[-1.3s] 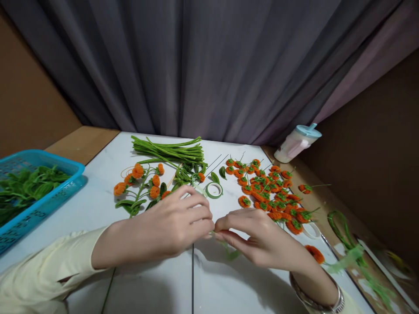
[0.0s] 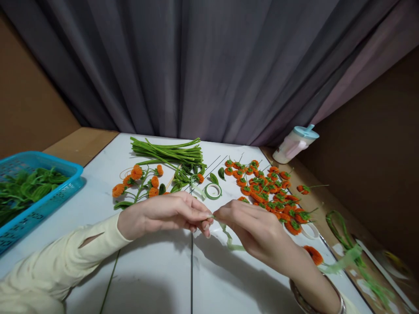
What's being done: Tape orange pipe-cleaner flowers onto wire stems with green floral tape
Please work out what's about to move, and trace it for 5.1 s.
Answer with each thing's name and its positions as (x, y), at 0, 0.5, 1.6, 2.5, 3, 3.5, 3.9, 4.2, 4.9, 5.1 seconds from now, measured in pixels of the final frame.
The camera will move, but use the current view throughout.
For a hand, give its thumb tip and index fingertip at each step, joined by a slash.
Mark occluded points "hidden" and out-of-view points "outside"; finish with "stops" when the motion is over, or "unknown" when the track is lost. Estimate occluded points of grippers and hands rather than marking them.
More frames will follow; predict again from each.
long strip of green floral tape: (236, 248) (232, 242) (246, 250) (229, 246) (228, 245) (228, 245) (275, 256) (230, 245) (243, 247) (243, 247)
left hand: (214, 219)/(207, 231) (221, 219)/(209, 228) (214, 211)/(212, 226) (207, 214)/(201, 220) (209, 213)/(203, 219) (207, 211)/(202, 218) (208, 209)/(204, 216) (208, 209)/(203, 217) (215, 202)/(205, 218) (217, 205)/(201, 220)
right hand: (232, 220)/(213, 226) (221, 222)/(212, 226) (213, 221)/(216, 225) (214, 215)/(209, 224) stops

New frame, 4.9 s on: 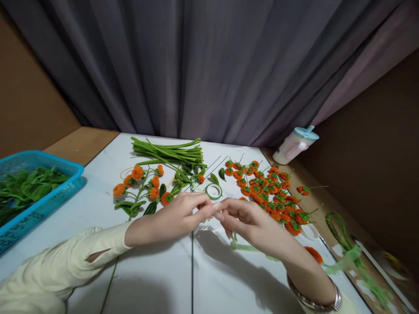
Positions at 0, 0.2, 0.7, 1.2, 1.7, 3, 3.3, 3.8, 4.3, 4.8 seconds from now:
long strip of green floral tape: (245, 248) (244, 248) (247, 251) (246, 250) (228, 242) (243, 215) (229, 242) stops
small green pipe-cleaner leaf: hidden hidden hidden hidden hidden (190, 209) (187, 205) (191, 208) (195, 199) (205, 196)
left hand: (216, 203)/(207, 219) (218, 206)/(203, 221) (214, 213)/(206, 226) (213, 217)/(204, 223) (204, 212)/(198, 216) (216, 198)/(205, 214) (214, 191)/(213, 196) (215, 194)/(217, 192) (207, 177)/(212, 192) (204, 190)/(201, 198)
right hand: (216, 213)/(215, 222) (214, 214)/(212, 222) (213, 217)/(211, 229) (214, 219)/(211, 231) (214, 211)/(211, 225) (218, 203)/(208, 191) (218, 201)/(216, 174) (203, 204)/(202, 201) (207, 197)/(205, 202) (210, 198)/(209, 202)

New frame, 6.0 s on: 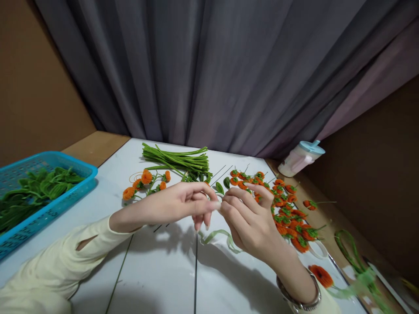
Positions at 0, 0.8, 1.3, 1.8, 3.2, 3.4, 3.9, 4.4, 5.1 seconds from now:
small green pipe-cleaner leaf: (215, 204) (214, 204) (218, 210) hidden hidden hidden hidden (209, 215) (209, 215)
left hand: (220, 206)/(217, 211) (209, 209)/(215, 207) (210, 215)/(218, 211) (207, 217)/(211, 218) (215, 210)/(209, 217) (216, 206)/(209, 214) (213, 215)/(223, 207) (195, 218)/(197, 216) (197, 232)/(203, 220)
right hand: (227, 207)/(220, 212) (221, 207)/(216, 213) (218, 216)/(208, 214) (220, 211)/(218, 222) (220, 213)/(213, 210) (220, 210)/(214, 207) (252, 217)/(246, 211) (238, 231)/(226, 218) (222, 235)/(215, 240)

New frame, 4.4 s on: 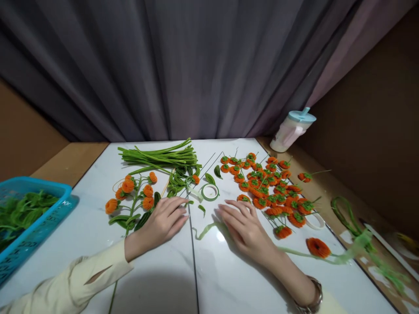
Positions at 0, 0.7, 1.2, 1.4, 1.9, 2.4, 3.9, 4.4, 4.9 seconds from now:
long strip of green floral tape: (285, 250) (285, 250) (285, 250) (264, 247) (288, 264) (205, 231) (208, 246) (213, 245) (227, 227)
left hand: (185, 218)/(186, 215) (188, 232)/(194, 217) (187, 238)/(196, 229) (186, 234)/(196, 236) (171, 208)/(171, 208) (159, 208)/(161, 209) (168, 215)/(167, 214) (171, 199)/(168, 192) (171, 199)/(172, 199)
right hand: (229, 222)/(216, 211) (212, 231)/(207, 237) (213, 233)/(209, 222) (213, 237)/(205, 234) (212, 246)/(208, 234) (219, 237)/(211, 244) (222, 252)/(216, 255) (226, 259)/(228, 265) (235, 233)/(226, 204)

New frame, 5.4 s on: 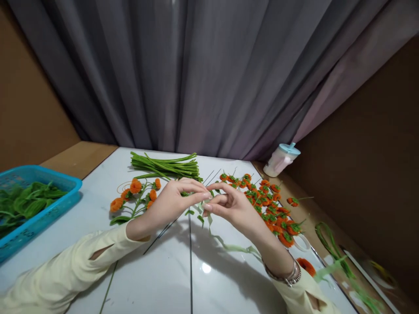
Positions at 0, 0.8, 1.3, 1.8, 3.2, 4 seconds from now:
left hand: (210, 195)/(213, 202) (209, 210)/(199, 220) (210, 208)/(200, 218) (205, 204)/(198, 217) (209, 218)/(197, 227) (200, 223)/(196, 233)
right hand: (202, 208)/(205, 193) (202, 219)/(207, 227) (206, 216)/(208, 225) (204, 214)/(205, 223) (203, 228)/(201, 234) (202, 230)/(203, 235)

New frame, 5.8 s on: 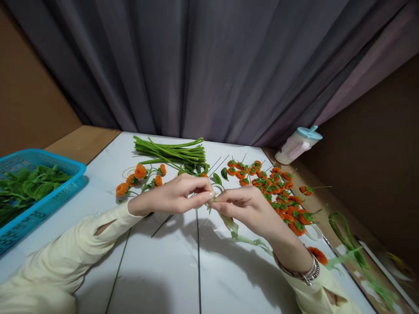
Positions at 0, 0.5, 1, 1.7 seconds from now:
left hand: (212, 193)/(204, 202) (209, 171)/(210, 185) (208, 174)/(214, 186) (212, 191)/(222, 197)
right hand: (212, 207)/(215, 220) (205, 221)/(196, 201) (212, 210)/(210, 212) (220, 190)/(217, 190)

